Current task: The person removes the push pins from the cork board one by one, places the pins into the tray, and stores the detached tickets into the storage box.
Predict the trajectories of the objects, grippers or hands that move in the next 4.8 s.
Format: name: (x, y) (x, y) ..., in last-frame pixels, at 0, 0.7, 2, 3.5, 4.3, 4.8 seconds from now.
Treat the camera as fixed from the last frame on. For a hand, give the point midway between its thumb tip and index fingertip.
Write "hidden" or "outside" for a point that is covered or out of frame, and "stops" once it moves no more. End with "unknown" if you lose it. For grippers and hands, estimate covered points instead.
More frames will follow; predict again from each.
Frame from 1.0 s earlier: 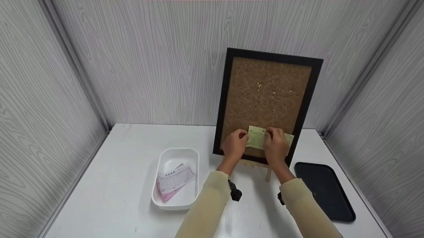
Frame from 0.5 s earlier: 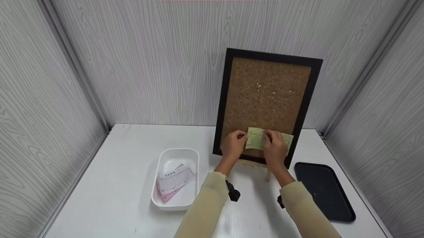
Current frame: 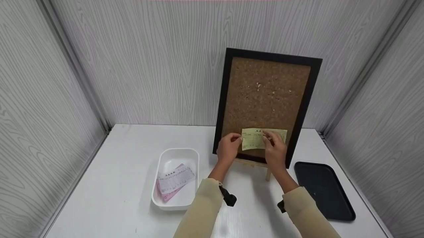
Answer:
yellow-green paper ticket: (263, 139) (248, 142) (195, 154) (176, 168) (180, 173) (182, 179)
small gold push pin: (262, 135) hidden (307, 169) (320, 182) (321, 189) hidden
left hand: (239, 133) (225, 143) (174, 161) (160, 172) (167, 174) (170, 172)
right hand: (260, 131) (263, 140) (303, 165) (317, 177) (318, 184) (319, 186)

